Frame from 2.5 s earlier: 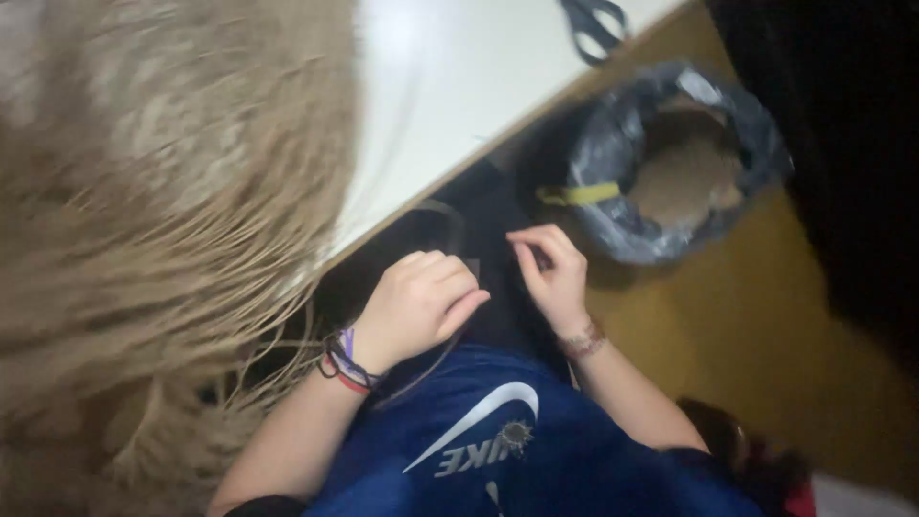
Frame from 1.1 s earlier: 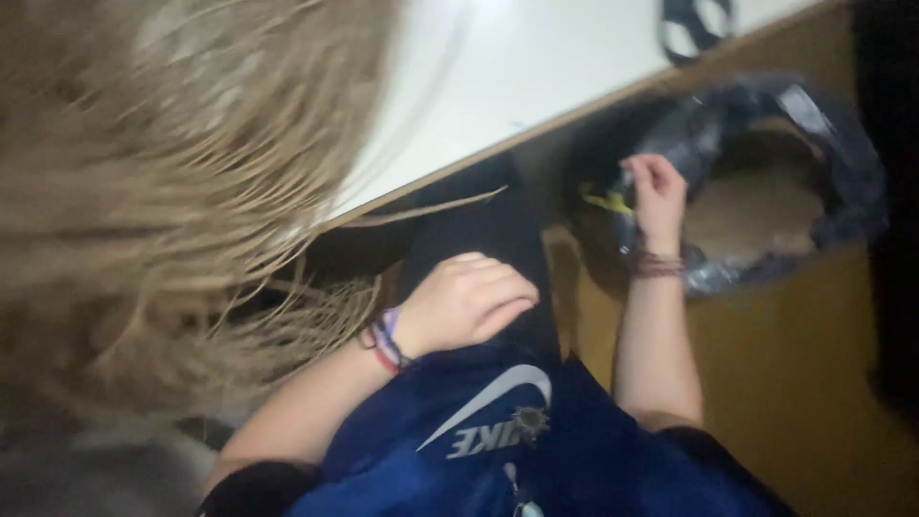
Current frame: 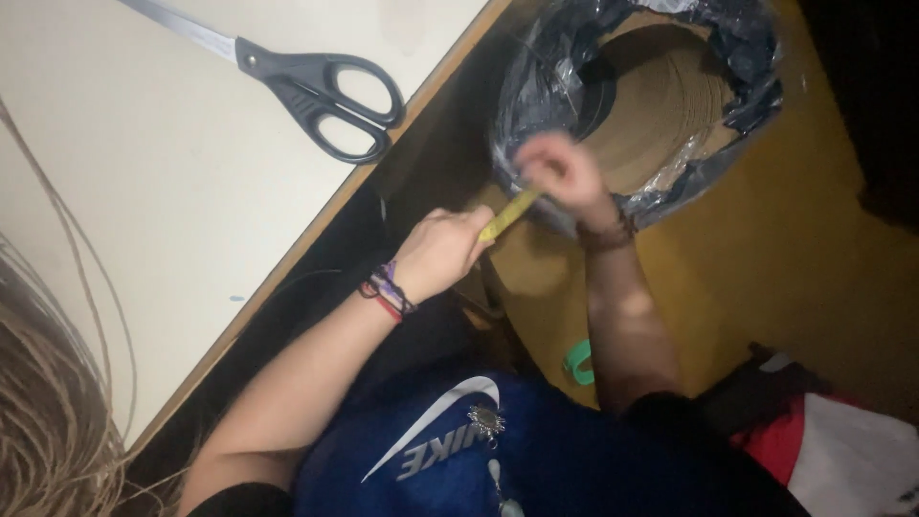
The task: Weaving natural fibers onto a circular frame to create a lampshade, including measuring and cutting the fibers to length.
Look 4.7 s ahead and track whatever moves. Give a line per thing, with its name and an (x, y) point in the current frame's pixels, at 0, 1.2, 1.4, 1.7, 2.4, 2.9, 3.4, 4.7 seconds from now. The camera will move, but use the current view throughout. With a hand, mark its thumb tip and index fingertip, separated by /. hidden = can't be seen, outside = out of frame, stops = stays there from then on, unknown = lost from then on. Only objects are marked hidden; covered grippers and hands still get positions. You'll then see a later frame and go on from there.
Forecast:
yellow measuring tape: (510, 214) outside outside outside outside outside outside outside
single tan fiber strand: hidden (361, 346) (295, 384) (183, 468) outside outside outside (282, 468)
left hand: (491, 242)/(486, 231) (325, 377)/(337, 371) (200, 443)/(238, 432) outside/(145, 490) outside outside outside outside
right hand: (524, 175)/(525, 164) (386, 349)/(388, 337) (362, 351)/(381, 339) (228, 452)/(236, 430) outside outside outside (335, 480)/(328, 469)

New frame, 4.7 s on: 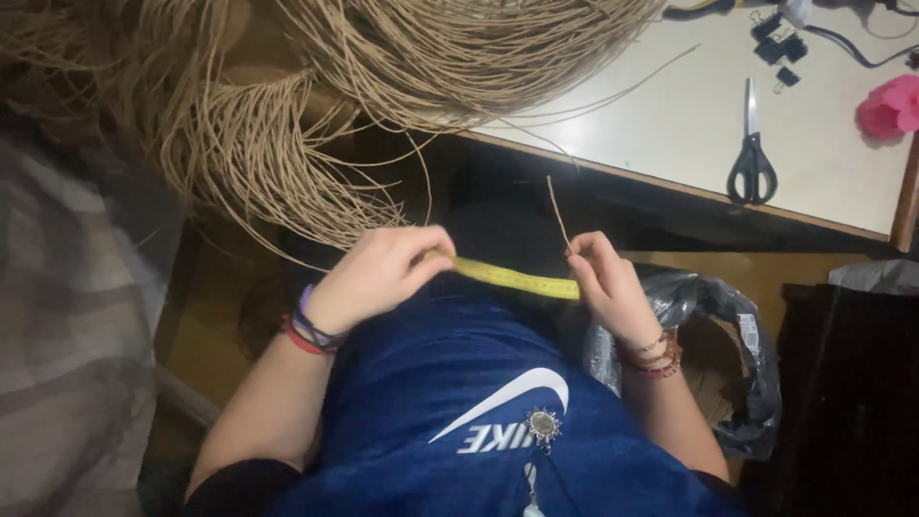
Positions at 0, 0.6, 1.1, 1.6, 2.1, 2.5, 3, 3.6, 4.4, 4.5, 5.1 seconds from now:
yellow measuring tape: (514, 279) (492, 260) (496, 255) (506, 249) (486, 230) (454, 245) (524, 279) (572, 287) (584, 300) (575, 293) (457, 254)
single tan fiber strand: (560, 223) (500, 259) (498, 255) (506, 247) (485, 228) (440, 263) (525, 275) (575, 285) (587, 300) (576, 290) (610, 305)
left hand: (451, 264)/(453, 264) (480, 253)/(483, 231) (483, 240)/(490, 236) (474, 221)/(488, 223) (375, 172)/(388, 169) (556, 283)/(545, 272) (429, 249)/(425, 252) (541, 283)/(530, 282) (561, 300)/(550, 298) (516, 282)/(506, 283) (602, 310)/(591, 312)
right hand: (571, 260)/(564, 254) (527, 281)/(525, 288) (519, 276)/(518, 278) (535, 266)/(529, 252) (612, 288)/(607, 290) (552, 278)/(550, 280) (640, 304)/(631, 306) (615, 293)/(607, 298) (621, 309)/(617, 310) (649, 312)/(643, 314) (618, 306)/(616, 310)

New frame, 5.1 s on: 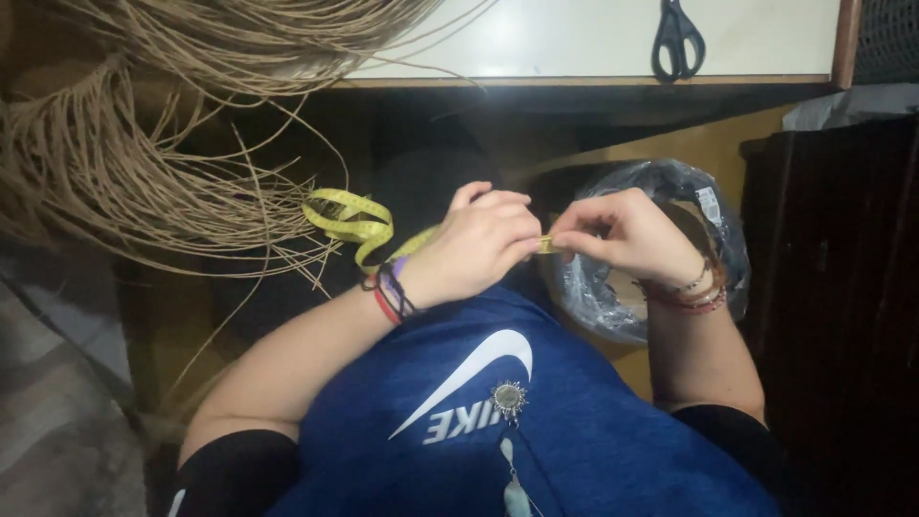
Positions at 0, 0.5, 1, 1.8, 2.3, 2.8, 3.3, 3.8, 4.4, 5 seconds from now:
yellow measuring tape: (366, 230) (532, 231) (532, 225) (399, 209) (407, 208) (407, 199) (411, 193) (420, 190) (413, 192) (368, 188)
black-handled scissors: (673, 23) (673, 23) (673, 23) (673, 23) (673, 23) (658, 64) (645, 215) (612, 201) (654, 164) (652, 37)
single tan fiber strand: (544, 238) (542, 221) (544, 217) (593, 223) (611, 195) (596, 166) (596, 152) (604, 170) (596, 169) (524, 185)
left hand: (538, 247)/(530, 249) (463, 227)/(443, 249) (445, 217)/(425, 240) (595, 234)/(595, 213) (596, 201)/(593, 208) (576, 179)/(573, 181) (579, 159)/(573, 173) (598, 176)/(587, 190) (591, 173)/(584, 187) (563, 121)/(583, 141)
right hand: (551, 240)/(551, 244) (625, 230)/(618, 224) (637, 226)/(628, 223) (617, 226)/(618, 221) (681, 118)/(680, 100) (654, 100)/(679, 69) (630, 276)/(625, 253) (581, 247)/(590, 216) (612, 194)/(630, 165) (587, 92)/(581, 97)

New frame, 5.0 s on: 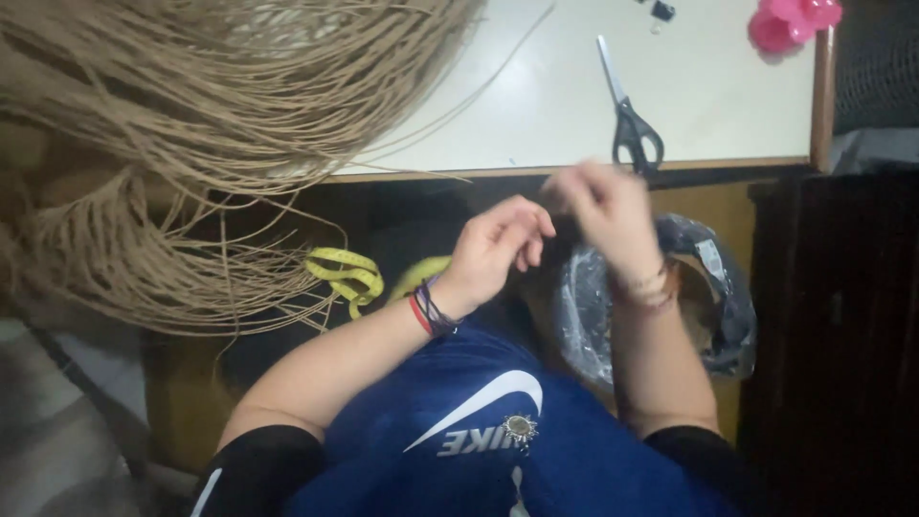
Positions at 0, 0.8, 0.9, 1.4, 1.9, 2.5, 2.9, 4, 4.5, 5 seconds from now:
single tan fiber strand: (500, 266) (380, 300) (363, 266) (364, 257) (370, 248) (404, 286) (353, 283) (303, 255) (354, 356) (336, 274)
left hand: (531, 213)/(551, 229) (372, 309)/(372, 306) (311, 298)/(322, 294) (288, 285)/(294, 291) (288, 282)/(282, 271) (353, 284)/(337, 300) (267, 263)/(322, 230) (289, 273)/(337, 303) (291, 273)/(368, 274) (354, 288)/(211, 229)
right hand: (560, 177)/(555, 180) (389, 293)/(393, 293) (418, 263)/(420, 264) (433, 248)/(435, 241) (446, 257)/(444, 251) (469, 262)/(449, 279) (390, 301)/(386, 312) (333, 300)/(346, 297) (339, 303)/(334, 313) (369, 299)/(383, 314)

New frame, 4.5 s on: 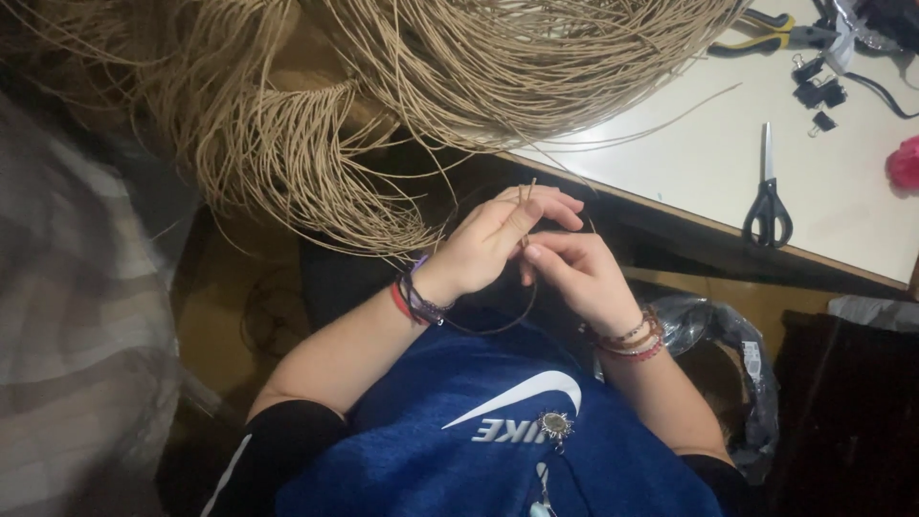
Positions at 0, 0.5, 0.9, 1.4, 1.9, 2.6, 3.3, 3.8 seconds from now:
single tan fiber strand: (528, 294) (524, 222) (517, 237) (469, 188) (424, 152) (427, 152) outside outside
left hand: (535, 197)/(578, 226) (542, 238)/(497, 136) (455, 236)/(461, 229) (443, 195)/(446, 180) (284, 124)/(308, 118) (307, 172)/(317, 174) (358, 70)/(321, 17) (363, 71)/(341, 30)
right hand: (524, 246)/(505, 256) (551, 252)/(546, 273) (558, 244)/(558, 255) (484, 186)/(489, 191) (544, 177)/(542, 187) (522, 111)/(512, 112) outside outside

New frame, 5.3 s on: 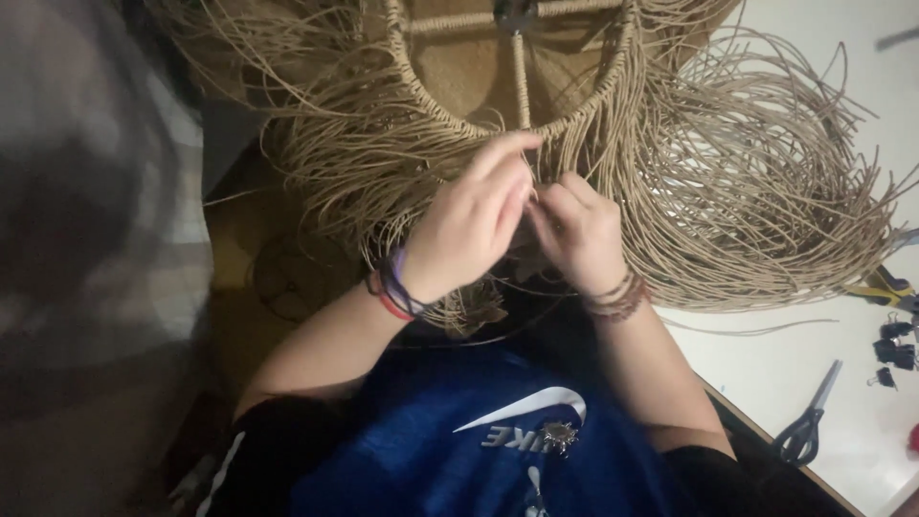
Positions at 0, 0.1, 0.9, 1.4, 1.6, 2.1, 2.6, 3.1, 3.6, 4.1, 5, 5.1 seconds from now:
single tan fiber strand: (530, 187) (536, 185) (528, 209) (485, 227) (495, 220) (520, 286) (539, 292) (520, 157) (508, 181) (589, 215) (476, 199) (477, 203)
left hand: (528, 186)/(524, 196) (528, 167)/(527, 183) (498, 207)/(511, 193) (388, 154)/(348, 157) (512, 151)/(493, 104) (514, 144)/(495, 127) (560, 252)/(585, 218) (462, 6)/(448, 76) outside/(459, 67) (547, 214)/(508, 219) (485, 203)/(468, 190) (489, 228)/(475, 213)
right hand: (532, 205)/(532, 197) (532, 193)/(538, 190) (548, 187)/(530, 202) (547, 187)/(533, 206) (528, 191)/(513, 204) (540, 183)/(527, 209) (550, 193)/(533, 195) (530, 191)/(529, 188) (516, 199)/(517, 190) (505, 230)/(504, 219) (438, 138)/(470, 133) (439, 149)/(475, 137)

